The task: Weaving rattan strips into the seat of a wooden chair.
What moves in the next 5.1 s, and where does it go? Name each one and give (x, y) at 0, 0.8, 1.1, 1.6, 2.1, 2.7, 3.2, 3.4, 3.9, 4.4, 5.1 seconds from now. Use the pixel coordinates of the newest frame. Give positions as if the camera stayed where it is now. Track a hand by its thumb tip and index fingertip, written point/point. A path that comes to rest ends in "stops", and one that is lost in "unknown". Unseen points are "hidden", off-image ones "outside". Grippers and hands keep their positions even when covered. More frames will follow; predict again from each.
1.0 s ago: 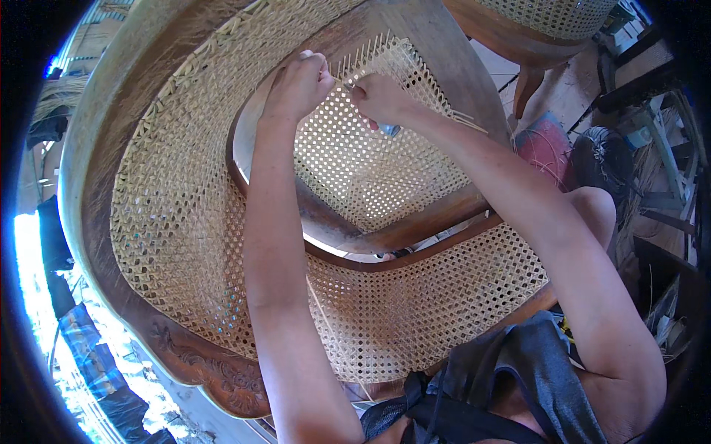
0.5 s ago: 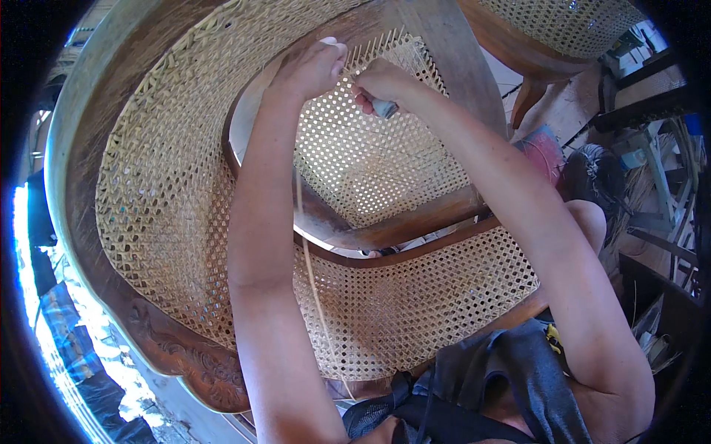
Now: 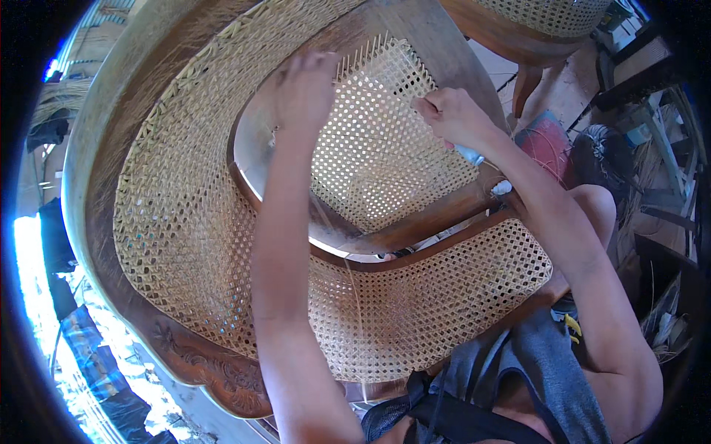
small metal weaving tool with light blue handle: (458, 145) (374, 117) (380, 114) (456, 137) (401, 120) (392, 118) (451, 138) (423, 122) (393, 126) (450, 135) (420, 77)
long thin rattan strip: (328, 225) (342, 80) (356, 83) (271, 134) (361, 78) (360, 84) (281, 112) (282, 108) (279, 112) (279, 113) (315, 83)
left hand: (336, 72)/(333, 53) (335, 72)/(329, 71) (344, 78)/(339, 76) (341, 89)/(347, 80) (357, 77)/(348, 77) (353, 84)/(351, 79) (389, 96)/(385, 98) (372, 80)/(370, 83) (362, 81)/(360, 76) (359, 91)/(358, 82) (303, 83)/(296, 97)
right hand: (422, 103)/(436, 121) (355, 96)/(365, 107) (355, 92)/(364, 108) (421, 94)/(437, 111) (379, 103)/(385, 113) (369, 101)/(375, 110) (413, 94)/(424, 108) (390, 93)/(401, 106) (371, 99)/(383, 103) (409, 98)/(426, 110) (407, 87)/(408, 86)

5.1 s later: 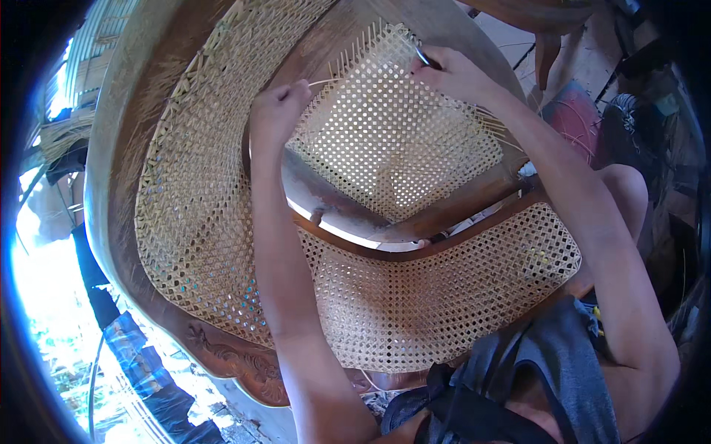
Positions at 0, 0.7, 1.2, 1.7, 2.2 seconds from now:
small metal weaving tool with light blue handle: (427, 60) (399, 83) (470, 71) (516, 94) (435, 116)
long thin rattan strip: (319, 82) (319, 81) (366, 269) (293, 108) (294, 106)
left hand: (305, 85)/(303, 98) (307, 82)/(298, 89) (335, 62)/(324, 53) (444, 80)/(441, 78) (380, 70)/(375, 64)
right hand: (415, 72)/(417, 71) (394, 89)/(400, 81) (448, 74)/(448, 75) (495, 70)/(485, 78) (419, 96)/(424, 109)

